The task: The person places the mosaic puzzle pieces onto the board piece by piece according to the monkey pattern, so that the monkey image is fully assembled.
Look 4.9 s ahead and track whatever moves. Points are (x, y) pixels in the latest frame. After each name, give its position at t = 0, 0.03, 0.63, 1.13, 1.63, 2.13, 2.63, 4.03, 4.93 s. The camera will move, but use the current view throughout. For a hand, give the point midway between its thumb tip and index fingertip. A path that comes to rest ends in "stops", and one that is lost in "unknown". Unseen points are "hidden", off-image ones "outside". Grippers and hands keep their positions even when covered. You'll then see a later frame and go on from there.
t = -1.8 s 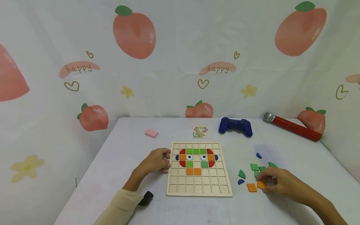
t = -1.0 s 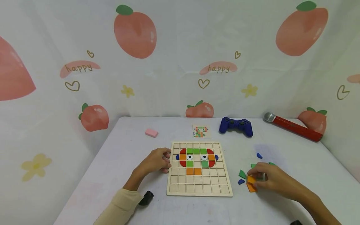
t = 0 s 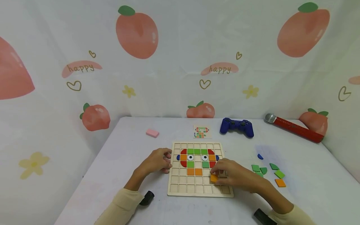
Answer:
orange square tile: (214, 178) (213, 178) (201, 179) stops
orange square tile: hidden hidden hidden hidden hidden hidden hidden (253, 188) (235, 180)
right hand: (210, 182) (209, 182) (198, 182) (198, 182) (198, 183) (199, 182) (215, 183) (252, 190) (231, 183)

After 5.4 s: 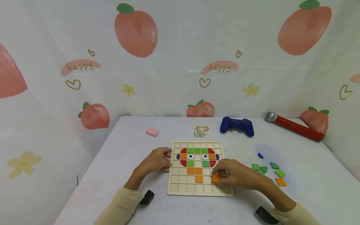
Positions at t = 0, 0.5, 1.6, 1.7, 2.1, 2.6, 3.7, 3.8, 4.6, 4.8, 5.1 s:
orange square tile: (216, 179) (205, 180) (199, 186) stops
green square tile: (256, 167) (256, 167) (256, 167) (256, 167) (256, 167) hidden (255, 164) (255, 164) (250, 159) (247, 158) (239, 160)
right hand: (212, 182) (201, 184) (197, 191) (197, 191) (199, 189) (219, 168) (252, 164) (252, 164) (249, 161) (245, 161) (238, 162)

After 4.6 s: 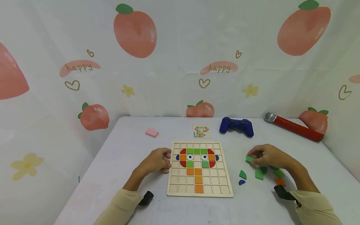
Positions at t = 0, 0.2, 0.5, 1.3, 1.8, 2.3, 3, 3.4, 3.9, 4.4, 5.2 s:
green square tile: (250, 159) (246, 159) (239, 160) (212, 171) (197, 179) (191, 186) stops
right hand: (249, 161) (245, 161) (237, 163) (210, 174) (195, 183) (187, 189) (187, 191) (199, 185) (229, 176) (253, 177) (260, 177)

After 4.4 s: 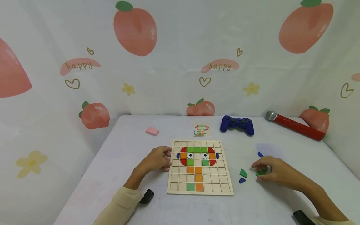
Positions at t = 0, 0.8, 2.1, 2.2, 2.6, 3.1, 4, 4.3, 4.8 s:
green square tile: (260, 174) (262, 173) (223, 167) (219, 166) (204, 170) (193, 176) (191, 178) stops
right hand: (253, 176) (260, 176) (221, 170) (216, 170) (202, 173) (191, 179) (189, 181) (199, 178) (225, 170)

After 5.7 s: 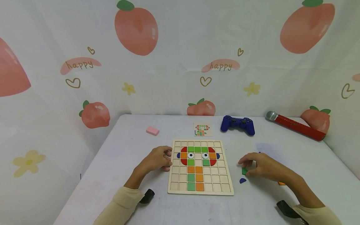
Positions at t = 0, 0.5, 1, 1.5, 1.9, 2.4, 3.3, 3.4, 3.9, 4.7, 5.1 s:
green quarter-circle tile: (244, 171) (244, 170) (237, 169) (222, 171) (213, 175) (208, 177) stops
right hand: (241, 172) (243, 174) (235, 172) (219, 173) (210, 178) (205, 180) (207, 178) (209, 174) (230, 161) (275, 170) (281, 172)

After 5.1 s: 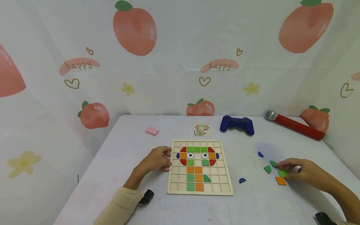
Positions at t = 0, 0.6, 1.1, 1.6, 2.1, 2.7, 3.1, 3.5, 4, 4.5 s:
lime green square tile: (282, 173) (284, 174) (270, 169) (246, 164) (221, 164) (198, 170) (189, 175) (184, 176) stops
right hand: (281, 172) (282, 175) (270, 170) (245, 167) (219, 167) (196, 174) (186, 179) (181, 180) stops

